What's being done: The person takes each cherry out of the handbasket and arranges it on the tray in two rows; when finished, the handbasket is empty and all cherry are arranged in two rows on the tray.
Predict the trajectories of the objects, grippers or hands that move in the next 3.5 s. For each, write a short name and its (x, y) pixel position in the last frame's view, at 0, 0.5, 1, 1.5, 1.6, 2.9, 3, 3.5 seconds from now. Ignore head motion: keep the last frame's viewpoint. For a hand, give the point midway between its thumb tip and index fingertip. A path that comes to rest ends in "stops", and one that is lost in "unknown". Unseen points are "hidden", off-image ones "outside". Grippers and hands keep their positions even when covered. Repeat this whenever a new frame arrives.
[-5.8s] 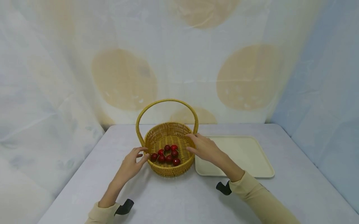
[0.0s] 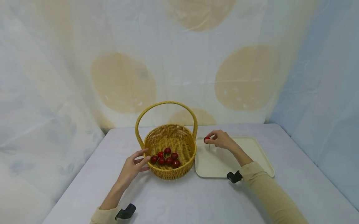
right hand: (207, 140) (204, 139) (204, 139) (205, 137) (206, 136) (195, 143) (193, 144) (183, 145)

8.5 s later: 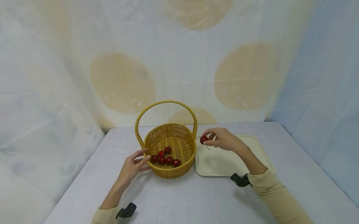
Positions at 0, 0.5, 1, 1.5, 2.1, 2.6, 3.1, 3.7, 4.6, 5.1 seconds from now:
dark red cherry: (204, 140) (212, 140) stops
right hand: (204, 141) (211, 140) (212, 139) (211, 138) (211, 139) (210, 135) (205, 138) (188, 149) (176, 158) (176, 161)

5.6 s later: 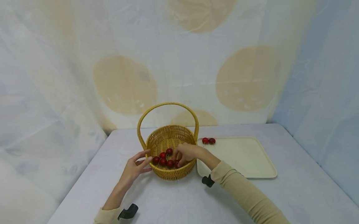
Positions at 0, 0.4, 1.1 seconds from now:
dark red cherry: (177, 164) (177, 163) (180, 153)
right hand: (177, 164) (177, 164) (179, 154)

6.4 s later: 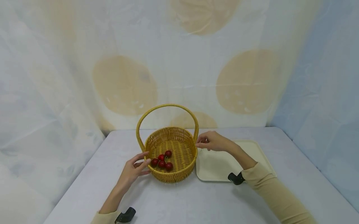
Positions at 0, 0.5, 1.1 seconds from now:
right hand: (198, 146) (187, 150) (179, 151)

